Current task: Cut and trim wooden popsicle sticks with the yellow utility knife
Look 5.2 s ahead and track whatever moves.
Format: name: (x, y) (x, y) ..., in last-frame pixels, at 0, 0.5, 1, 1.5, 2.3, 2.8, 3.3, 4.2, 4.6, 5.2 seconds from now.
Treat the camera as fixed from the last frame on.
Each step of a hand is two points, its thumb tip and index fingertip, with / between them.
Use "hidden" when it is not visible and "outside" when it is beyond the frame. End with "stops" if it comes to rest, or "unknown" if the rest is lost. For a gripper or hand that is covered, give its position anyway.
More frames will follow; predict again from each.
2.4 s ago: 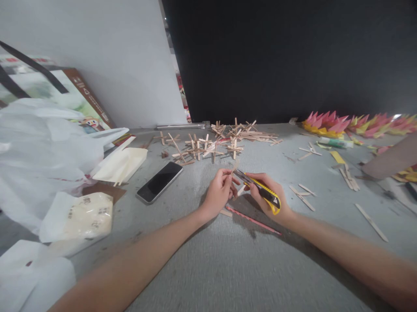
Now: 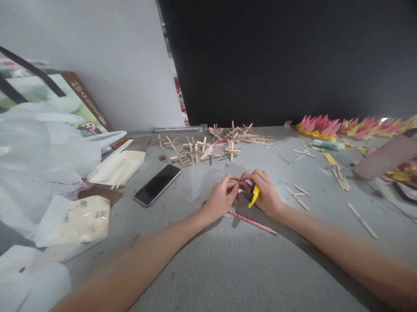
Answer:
yellow and black utility knife: (253, 194) (251, 196) (251, 197) (250, 197) (254, 198) (254, 196) (250, 196) (246, 201) (251, 202) (270, 195)
wooden popsicle stick: (239, 179) (237, 182) (238, 183) (238, 182) (237, 177) (239, 179) (240, 180) (236, 176) (229, 177) (222, 170)
left hand: (242, 185)/(241, 183) (241, 186)/(241, 184) (242, 186)/(241, 185) (242, 185)/(241, 185) (241, 180)/(237, 180) (242, 182)/(240, 184) (242, 182)/(241, 185) (238, 178)/(235, 182) (234, 176)/(232, 178) (225, 170)/(231, 179)
right hand: (244, 184)/(241, 182) (244, 184)/(242, 184) (244, 185)/(243, 188) (243, 186)/(244, 188) (243, 185)/(242, 185) (244, 185)/(241, 182) (244, 185)/(242, 186) (244, 192)/(240, 192) (242, 189)/(239, 190) (261, 183)/(256, 181)

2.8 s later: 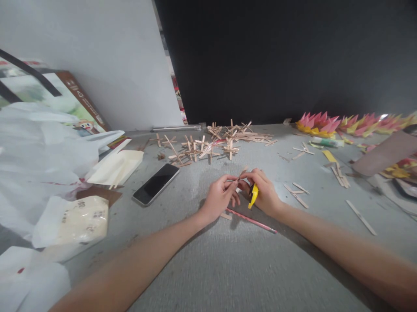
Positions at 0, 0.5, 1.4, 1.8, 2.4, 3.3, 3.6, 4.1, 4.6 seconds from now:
yellow and black utility knife: (253, 194) (249, 195) (245, 200) (250, 200) (269, 193) (263, 192) (259, 193) stops
wooden popsicle stick: (238, 178) (238, 178) (234, 175) (227, 176) (220, 169) (223, 169) (226, 170) (229, 171) (230, 172)
left hand: (240, 181)/(239, 182) (241, 181)/(240, 183) (237, 177)/(234, 181) (232, 174)/(231, 176) (223, 169)/(229, 178) (228, 174)/(231, 178) (230, 176)/(230, 168) (232, 178)/(234, 170) (231, 178)/(235, 174)
right hand: (242, 184)/(240, 180) (243, 184)/(240, 184) (243, 191)/(239, 191) (241, 187)/(238, 188) (259, 181)/(255, 180) (250, 187)/(243, 179) (246, 190)/(241, 178) stops

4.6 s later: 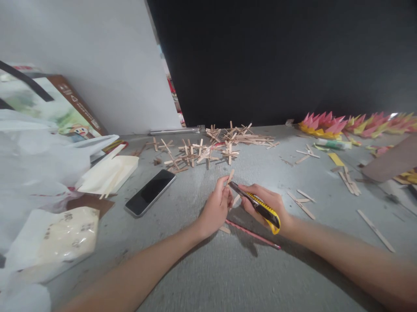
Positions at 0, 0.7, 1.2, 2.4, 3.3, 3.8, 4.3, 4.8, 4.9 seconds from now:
yellow and black utility knife: (258, 205) (260, 201) (262, 193) (262, 194) (262, 195) (262, 197) (251, 209) stops
wooden popsicle stick: (229, 179) (229, 176) (230, 177) (229, 179) (228, 181) (230, 178) (237, 187) (241, 187) (242, 187)
left hand: (230, 186)/(234, 181) (231, 184)/(233, 181) (231, 184)/(229, 190) (229, 182)/(228, 189) (228, 182)/(226, 190) (230, 181)/(227, 189) (237, 191)/(239, 193) (239, 193)/(241, 197) (240, 193)/(241, 197)
right hand: (246, 200)/(239, 189) (245, 196)/(240, 187) (248, 189)/(242, 184) (246, 190)/(241, 185) (245, 193)/(239, 184) (246, 194)/(241, 181) (245, 195)/(233, 185) stops

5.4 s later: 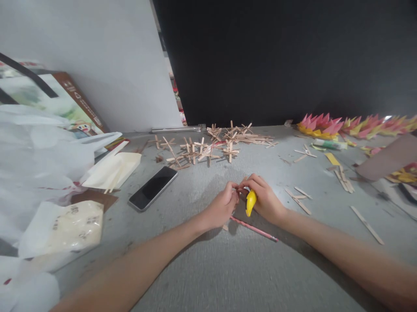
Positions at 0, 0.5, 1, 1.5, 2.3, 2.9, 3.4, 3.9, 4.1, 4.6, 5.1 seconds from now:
yellow and black utility knife: (250, 202) (244, 201) (242, 202) (245, 208) (250, 195) (250, 192) (252, 195) (254, 197) (251, 199) (251, 196) (254, 193)
wooden popsicle stick: (239, 186) (236, 186) (236, 184) (233, 180) stops
left hand: (240, 190)/(241, 194) (239, 190)/(240, 192) (239, 190)/(239, 190) (238, 182)/(237, 187) (243, 190)/(235, 193) (245, 193)/(242, 187) (247, 194)/(243, 191) (246, 198)/(242, 195) (243, 198)/(240, 189) (242, 196)/(241, 182) (239, 197)/(243, 179)
right hand: (243, 191)/(239, 191) (247, 195)/(239, 192) (247, 196)/(239, 194) (242, 198)/(237, 200) (248, 187)/(245, 186) (244, 184)/(244, 175) (244, 183)/(241, 172) (243, 186)/(238, 174) (242, 189)/(238, 174) (243, 187)/(243, 187) (244, 191)/(243, 190)

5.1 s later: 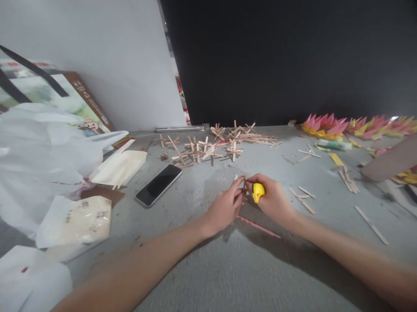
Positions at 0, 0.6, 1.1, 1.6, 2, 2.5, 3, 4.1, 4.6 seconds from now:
yellow and black utility knife: (258, 191) (263, 188) (265, 194) (253, 217) (253, 217) (254, 204) (254, 195) (258, 194) (259, 189)
left hand: (243, 195)/(247, 178) (242, 194)/(248, 178) (246, 190)/(249, 178) (241, 181)/(242, 179) (243, 184)/(241, 180) (248, 190)/(246, 187) (248, 191)/(244, 193) (239, 180)/(235, 181) (243, 183)/(240, 183)
right hand: (248, 189)/(247, 188) (251, 189)/(251, 193) (251, 190)/(253, 194) (247, 201)/(248, 208) (248, 198)/(250, 206) (255, 189)/(253, 197) (256, 186)/(255, 190) (252, 185)/(249, 183) (251, 183)/(250, 175)

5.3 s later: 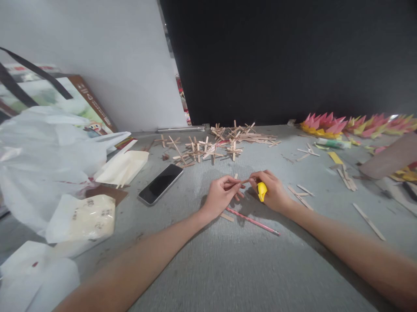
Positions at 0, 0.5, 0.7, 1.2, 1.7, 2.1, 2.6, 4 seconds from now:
yellow and black utility knife: (261, 190) (264, 193) (264, 193) (277, 189) (268, 197) (268, 198) (268, 199) (268, 195)
wooden popsicle stick: (243, 182) (246, 190) (246, 190) (238, 176) (238, 176) (239, 177) (239, 177) (235, 175)
left hand: (245, 183)/(240, 186) (252, 192)/(249, 193) (251, 193)/(249, 194) (244, 183)/(240, 183) (244, 184)/(241, 178) (245, 186)/(241, 176) (244, 186)/(242, 176) (242, 180)/(236, 176)
right hand: (253, 182)/(251, 182) (254, 184)/(248, 181) (255, 183)/(248, 178) (264, 181)/(255, 184) (255, 190)/(252, 182) (255, 190)/(251, 183) (256, 191)/(251, 185) (255, 186)/(247, 181)

